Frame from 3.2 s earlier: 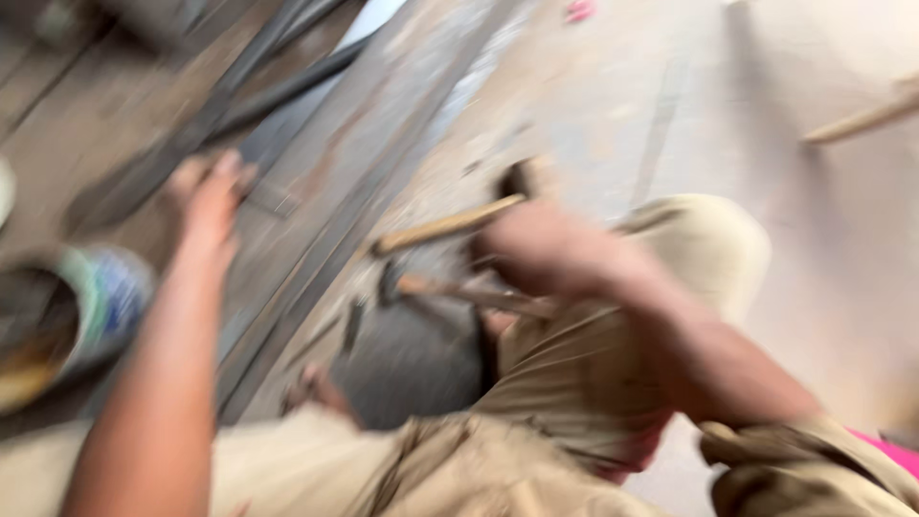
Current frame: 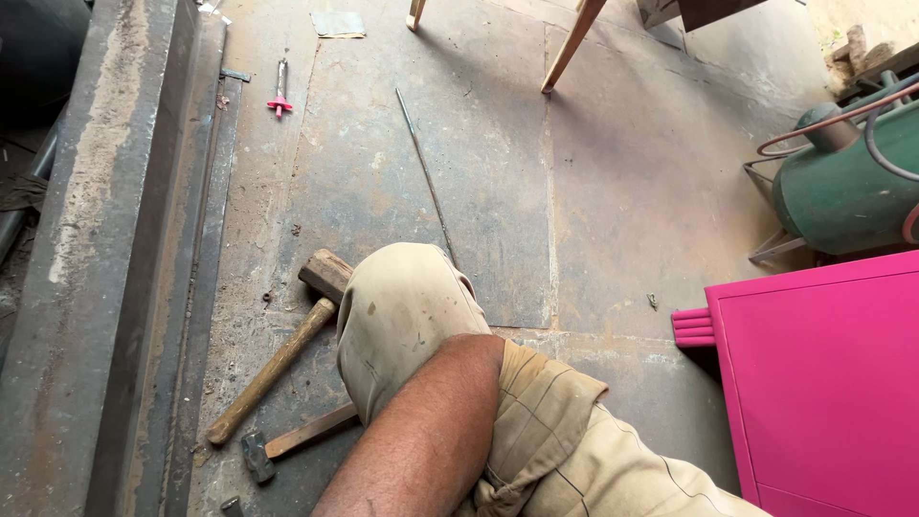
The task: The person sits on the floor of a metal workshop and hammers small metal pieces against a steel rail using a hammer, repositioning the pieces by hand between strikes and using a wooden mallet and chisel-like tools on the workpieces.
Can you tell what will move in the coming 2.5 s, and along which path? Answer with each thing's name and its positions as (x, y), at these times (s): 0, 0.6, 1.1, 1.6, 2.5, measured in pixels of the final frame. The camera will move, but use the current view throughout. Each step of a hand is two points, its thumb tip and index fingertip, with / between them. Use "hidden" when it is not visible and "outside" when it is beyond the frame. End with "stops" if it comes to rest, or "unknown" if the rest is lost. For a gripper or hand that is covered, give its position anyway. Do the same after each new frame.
steel hammer with wooden handle: (299, 437) (299, 437) (299, 437) (299, 424) (280, 410)

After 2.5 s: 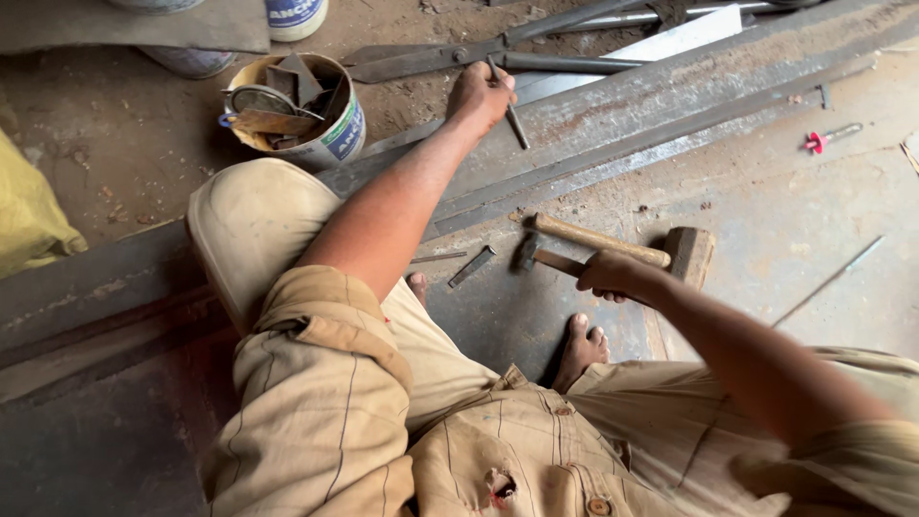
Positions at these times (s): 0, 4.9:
steel hammer with wooden handle: (561, 264) (585, 182)
right hand: (577, 286)/(589, 287) (598, 225)/(607, 239)

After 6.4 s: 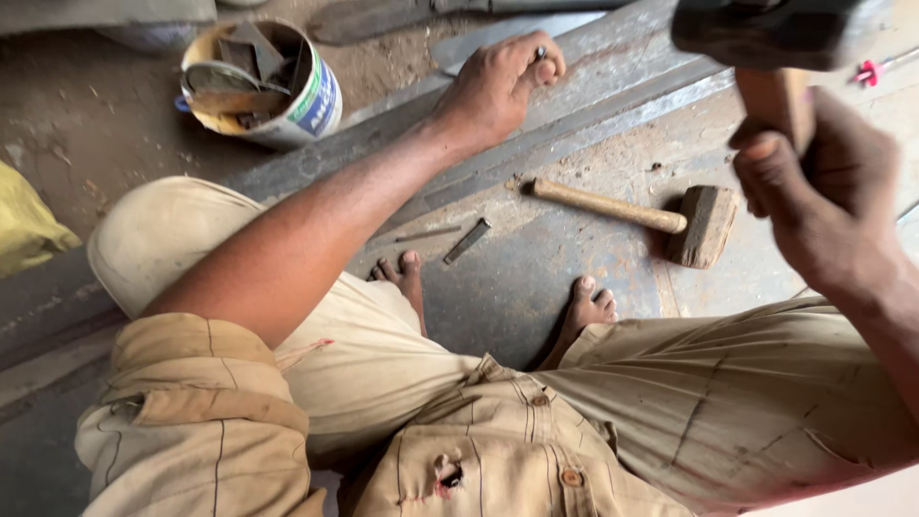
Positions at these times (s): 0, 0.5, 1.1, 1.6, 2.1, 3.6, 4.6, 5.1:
steel hammer with wooden handle: (774, 98) (836, 82) (656, 65) (638, 86) (639, 88) (764, 73) (663, 72) (620, 83)
thin steel punch: (541, 59) (566, 80) (560, 71) hidden hidden (550, 66) (542, 56) (536, 63)
right hand: (751, 139)/(738, 137) (771, 138)/(766, 129) (662, 108)/(682, 123) (653, 113)/(678, 142) (658, 126)/(673, 149) (692, 103)/(688, 104) (643, 117)/(654, 117) (626, 118)/(652, 138)

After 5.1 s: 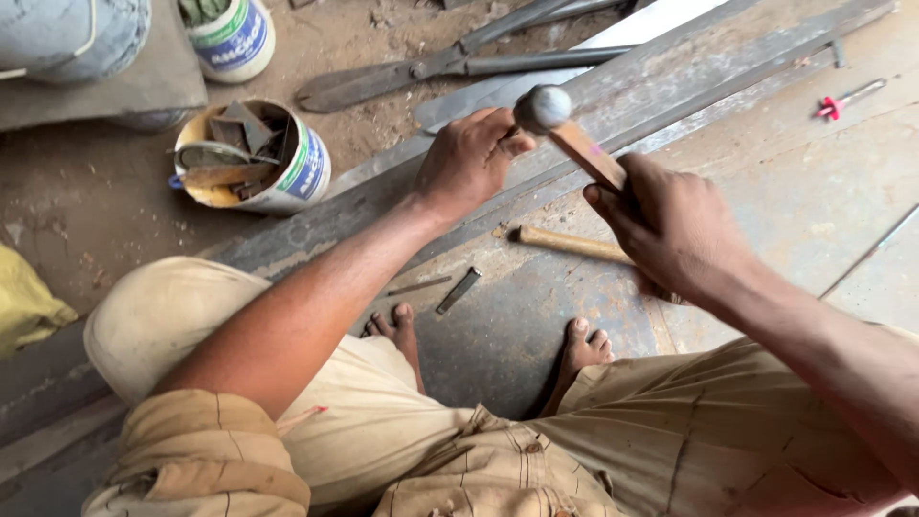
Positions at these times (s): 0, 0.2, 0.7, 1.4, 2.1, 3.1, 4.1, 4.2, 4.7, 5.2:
steel hammer with wooden handle: (589, 155) (636, 138) (625, 141) (665, 154) (612, 143) (628, 145) (635, 139) (687, 143) (614, 149) (677, 152)
left hand: (536, 143)/(516, 136) (535, 144)/(518, 143) (528, 144)/(521, 146) (505, 140)/(520, 144) (507, 142)/(517, 153) (528, 138)/(529, 146) stops
right hand: (597, 188)/(624, 203) (626, 181)/(640, 192) (631, 185)/(634, 189) (625, 189)/(630, 183) (609, 188)/(625, 202) (641, 194)/(638, 206) (631, 188)/(641, 196) (642, 189)/(645, 190) (605, 186)/(631, 204) (636, 182)/(642, 171)

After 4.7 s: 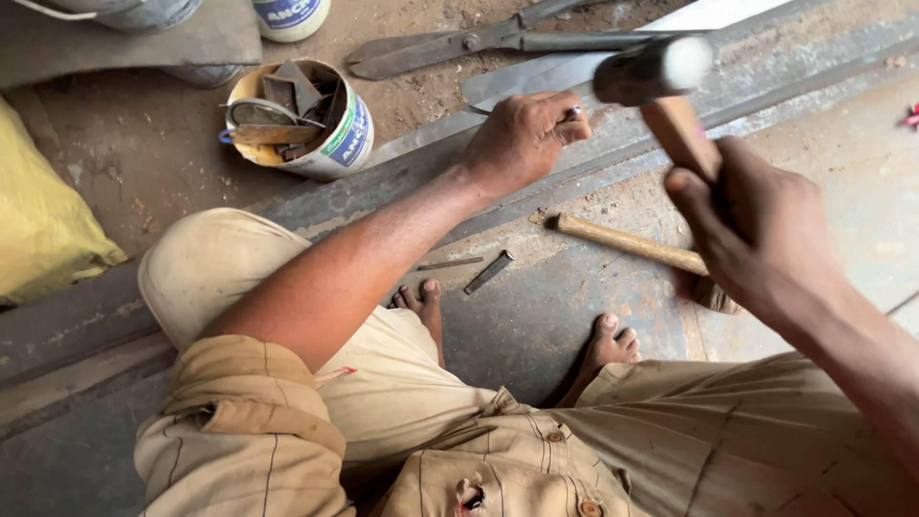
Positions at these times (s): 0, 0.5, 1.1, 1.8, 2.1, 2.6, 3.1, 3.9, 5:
steel hammer with wooden handle: (681, 136) (758, 144) (656, 134) (651, 144) (781, 136) (721, 134) (764, 136) (709, 128) (692, 140)
thin steel punch: (569, 116) (569, 116) (570, 119) (570, 126) (579, 118) (562, 99) (565, 103) (574, 114) (578, 121)
left hand: (583, 124)/(578, 129) (585, 128)/(584, 131) (579, 124)/(587, 120) (584, 130)/(584, 136) (587, 129)/(584, 140) (585, 114)/(579, 121) (593, 120)/(584, 125) (591, 127)/(583, 138) (596, 137)/(586, 146)
right hand: (667, 175)/(690, 198) (709, 173)/(713, 162) (663, 170)/(675, 197) (660, 181)/(679, 198) (712, 173)/(714, 171) (706, 181)/(704, 178) (719, 173)/(737, 169) (675, 162)/(702, 171) (676, 175)/(679, 179)

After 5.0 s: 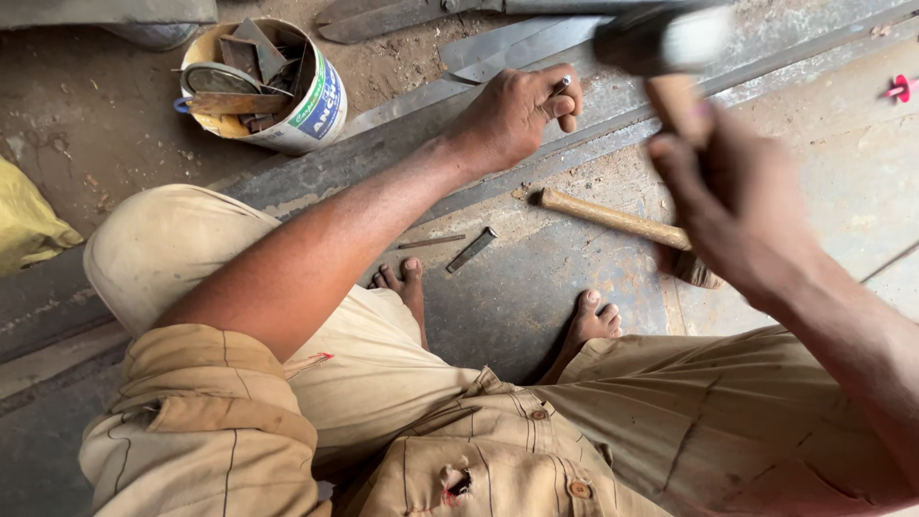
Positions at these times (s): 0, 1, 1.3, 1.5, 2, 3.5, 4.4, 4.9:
steel hammer with wooden handle: (679, 106) (633, 124) (723, 127) (653, 109) (714, 103) (649, 107) (651, 110) (732, 117)
left hand: (580, 103)/(570, 114) (578, 89)/(575, 104) (585, 108)/(574, 112) (583, 110)/(572, 113) (583, 102)/(573, 110) (581, 106)/(570, 94) (582, 110)/(574, 88) (575, 100)/(569, 104)
right hand: (663, 144)/(665, 148) (633, 162)/(664, 178) (671, 147)/(681, 134) (655, 150)/(669, 162) (683, 143)/(690, 146) (657, 153)/(670, 163) (645, 156)/(673, 175) (660, 146)/(690, 131)

